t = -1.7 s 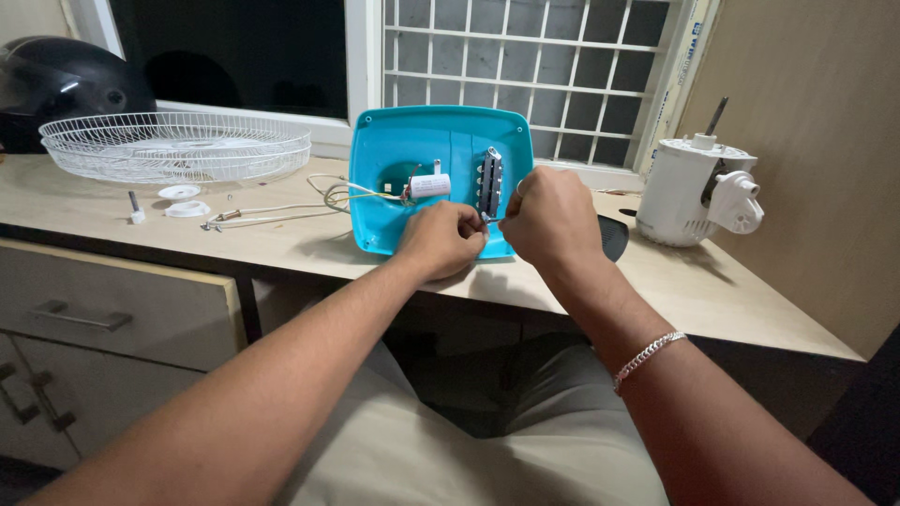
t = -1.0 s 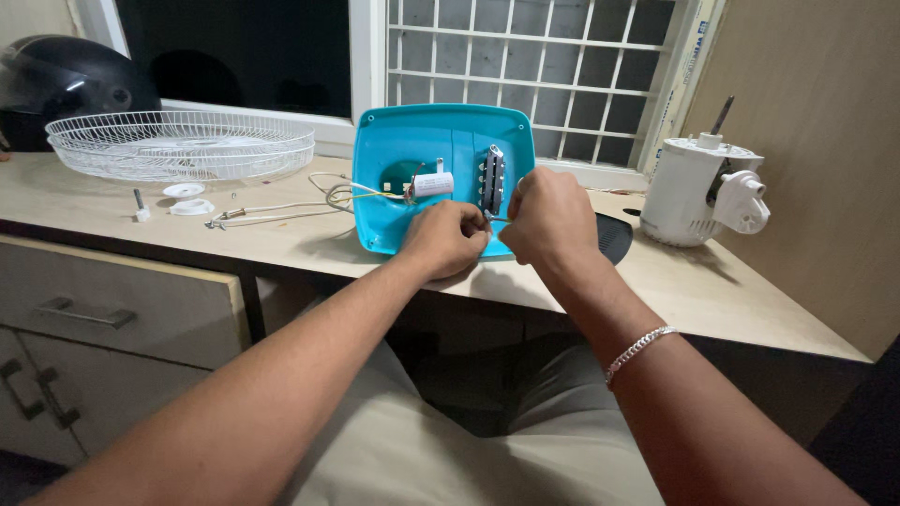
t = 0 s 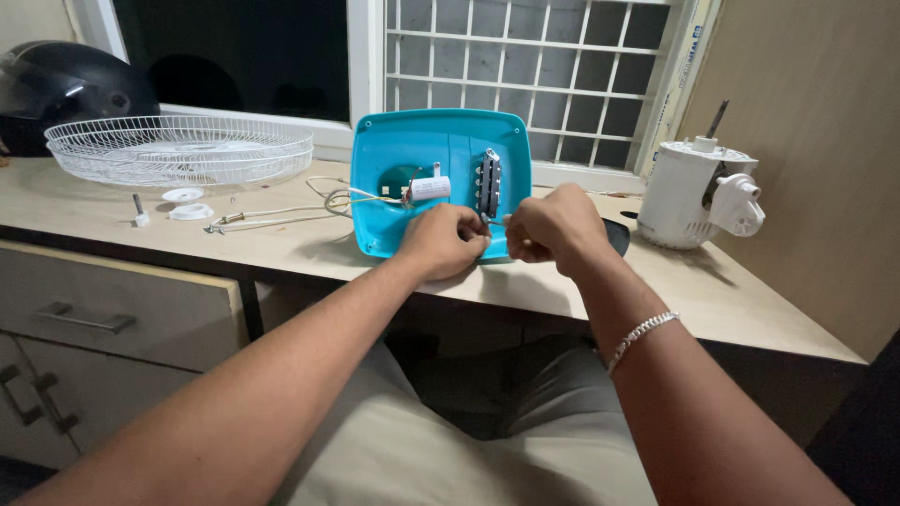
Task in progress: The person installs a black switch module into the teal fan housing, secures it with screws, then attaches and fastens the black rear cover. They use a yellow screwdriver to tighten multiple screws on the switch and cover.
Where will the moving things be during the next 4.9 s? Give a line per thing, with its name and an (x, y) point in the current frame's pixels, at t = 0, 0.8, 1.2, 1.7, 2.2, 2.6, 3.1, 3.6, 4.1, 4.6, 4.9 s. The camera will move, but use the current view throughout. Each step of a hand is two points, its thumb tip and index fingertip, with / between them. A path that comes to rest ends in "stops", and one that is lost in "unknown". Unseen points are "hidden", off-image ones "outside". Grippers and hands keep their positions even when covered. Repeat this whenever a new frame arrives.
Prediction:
left hand: (485, 243)/(482, 239) (491, 255)/(484, 238) (494, 258)/(486, 237) (494, 260)/(484, 237) (492, 260)/(490, 237) stops
right hand: (507, 218)/(515, 234) (520, 223)/(511, 220) (522, 212)/(523, 233) (519, 235)/(520, 225) (500, 227)/(523, 227) (506, 225)/(510, 223) (501, 225)/(515, 223) (502, 244)/(520, 224) (501, 222)/(517, 232) (505, 225)/(517, 224) (497, 218)/(513, 230)

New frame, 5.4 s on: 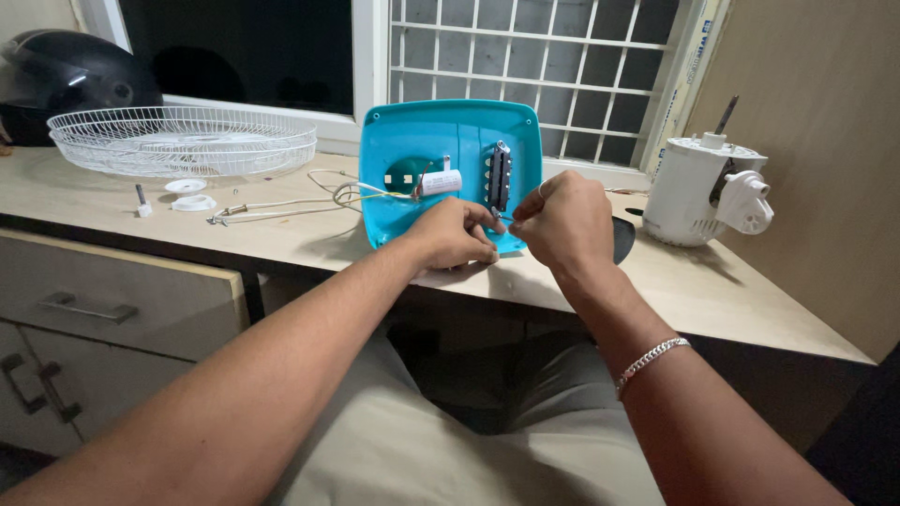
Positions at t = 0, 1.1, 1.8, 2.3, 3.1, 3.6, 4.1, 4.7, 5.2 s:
teal fan housing: (451, 170) (454, 172) (456, 178) (470, 187) stops
black vented cover: (623, 238) (623, 238) (623, 238) (623, 238) (572, 230) (592, 165) (584, 123) (443, 165) (503, 148)
yellow screwdriver: (510, 224) (511, 227) (636, 247) (650, 261) (656, 281) (661, 294) stops
left hand: (495, 260)/(505, 236) (495, 259)/(505, 235) (496, 260)/(501, 243) (438, 184)/(442, 172) (420, 159)/(413, 159) (484, 158)/(475, 137) (468, 57)/(455, 36) (418, 175)/(415, 151) (391, 185)/(419, 193)
right hand: (513, 226)/(520, 213) (516, 224)/(519, 234) (616, 252)/(632, 246) (622, 271)/(642, 263) (583, 251)/(590, 248) (656, 165)/(658, 159) (658, 142)/(657, 148) (457, 177)/(499, 129) (542, 180)/(619, 131)

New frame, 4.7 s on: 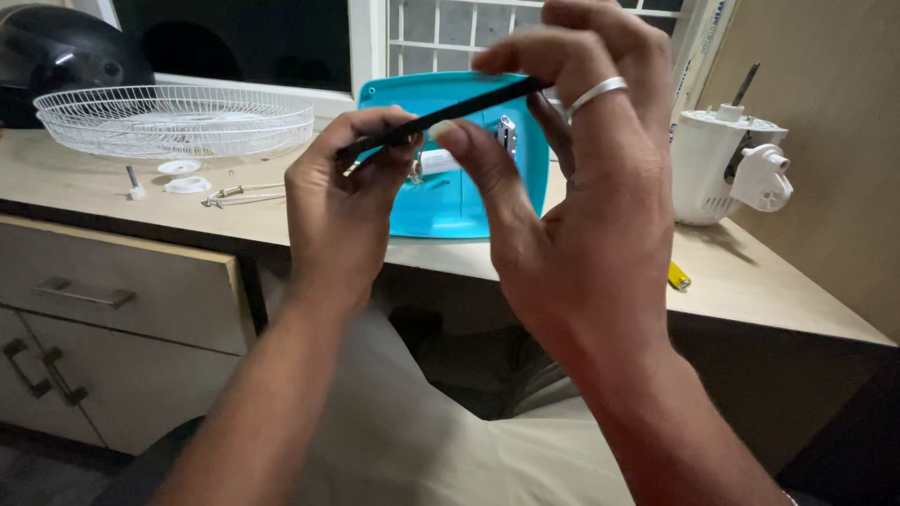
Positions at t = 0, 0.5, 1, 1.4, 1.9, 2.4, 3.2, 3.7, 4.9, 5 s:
teal fan housing: (444, 171) (444, 171) (444, 171) (444, 171) (444, 171) (444, 171) (444, 171) (429, 174) (423, 182) (422, 179)
black vented cover: (443, 117) (512, 109) (492, 128) (524, 119) (517, 132) (515, 131) (528, 126) (533, 146) (521, 158) (522, 151)
left hand: (419, 141)/(416, 116) (390, 152)/(420, 164) (387, 156)/(420, 187) (386, 120)/(404, 157) (368, 139)/(343, 122) (379, 153)/(360, 131) (377, 144)/(358, 123) (401, 137)/(405, 126) (417, 147)/(430, 145) (415, 144)/(426, 141)
right hand: (460, 138)/(506, 82) (551, 148)/(635, 95) (538, 152)/(578, 121) (582, 148)/(586, 143) (581, 168)/(583, 168) (580, 171)/(585, 170) (591, 178)/(589, 178) (609, 180)/(605, 177) (615, 145)/(609, 135) (617, 146)/(613, 134)

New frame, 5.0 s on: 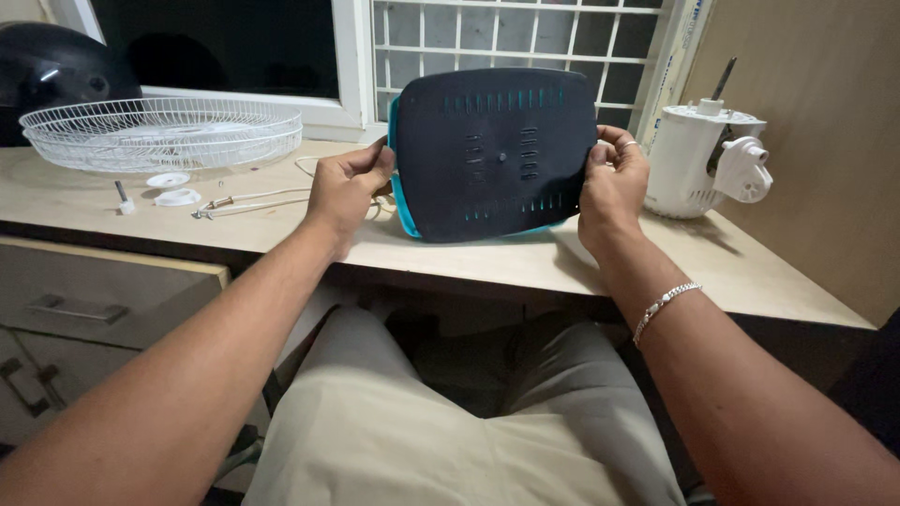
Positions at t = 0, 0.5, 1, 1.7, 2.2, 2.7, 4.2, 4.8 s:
teal fan housing: (399, 186) (402, 198) (409, 227) (534, 228) (548, 225) (548, 225) (410, 196) (427, 230)
black vented cover: (495, 155) (495, 151) (491, 157) (488, 153) (493, 145) (488, 84) (504, 153) (495, 157)
left hand: (394, 151)/(406, 147) (396, 152)/(406, 151) (416, 157)/(406, 142) (402, 146)/(411, 159) (385, 96)/(371, 89) outside (412, 148)/(403, 103) (418, 157)/(403, 89)
right hand: (595, 145)/(591, 134) (588, 150)/(586, 146) (581, 155)/(582, 151) (584, 143)/(586, 139) (579, 118)/(602, 103) unknown

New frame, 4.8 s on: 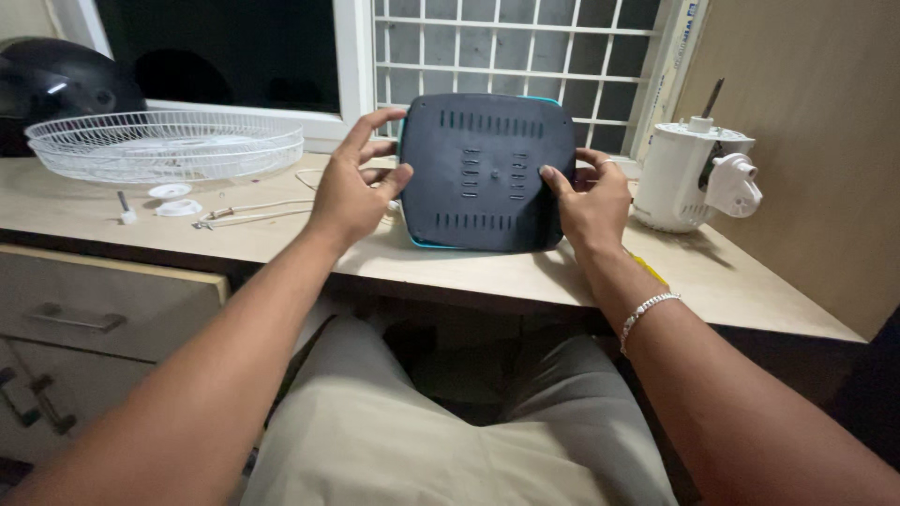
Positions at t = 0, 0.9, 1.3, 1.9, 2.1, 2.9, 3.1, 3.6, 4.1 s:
teal fan housing: (422, 243) (536, 95) hidden hidden hidden hidden hidden hidden hidden
black vented cover: (489, 173) (470, 173) (462, 174) (455, 175) (456, 176) (458, 186) (462, 184) (465, 184) (473, 188)
left hand: (414, 172)/(400, 108) (385, 158)/(380, 111) (373, 157)/(370, 111) (400, 151)/(359, 108) (395, 153)/(359, 113) (507, 113)/(493, 64) (542, 116)/(523, 99) (547, 118)/(519, 103) (559, 128)/(551, 89)
right hand: (544, 172)/(572, 153) (550, 157)/(563, 134) (546, 159)/(536, 162) (544, 161)/(531, 166) (546, 159)/(523, 168) (540, 169)/(526, 173) (540, 169)/(524, 173) (522, 191)/(515, 208) (531, 189)/(522, 204)

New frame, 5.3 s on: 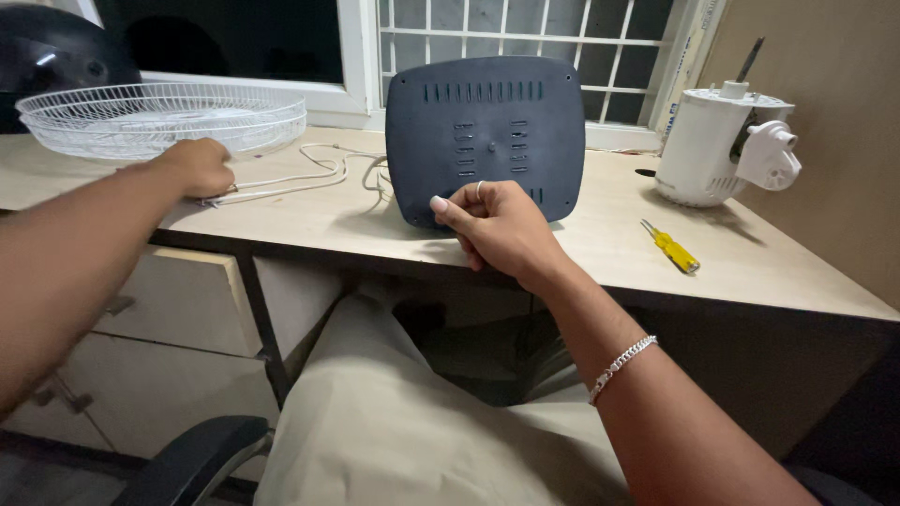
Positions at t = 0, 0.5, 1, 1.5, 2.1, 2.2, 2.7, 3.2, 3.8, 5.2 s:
small silver screw: hidden (258, 156) (401, 159) (436, 212) (438, 216) (434, 217) (430, 221) (425, 223) (427, 215) (434, 220)
left hand: (219, 174)/(227, 158) (254, 165)/(254, 158) (396, 155)/(404, 161) (431, 212)/(440, 210) (405, 185)/(374, 176) (411, 190)/(375, 177) (421, 194)/(387, 182) (421, 195)/(386, 199) (423, 198)/(384, 205) (431, 202)/(398, 196)
right hand: (436, 202)/(443, 224) (438, 206)/(446, 226) (442, 209)/(444, 203) (442, 210)/(441, 217) (442, 212)/(448, 224) (439, 216)/(444, 227) (434, 220)/(441, 230) (431, 221)/(439, 225) (432, 209)/(450, 214) (447, 208)/(459, 204)

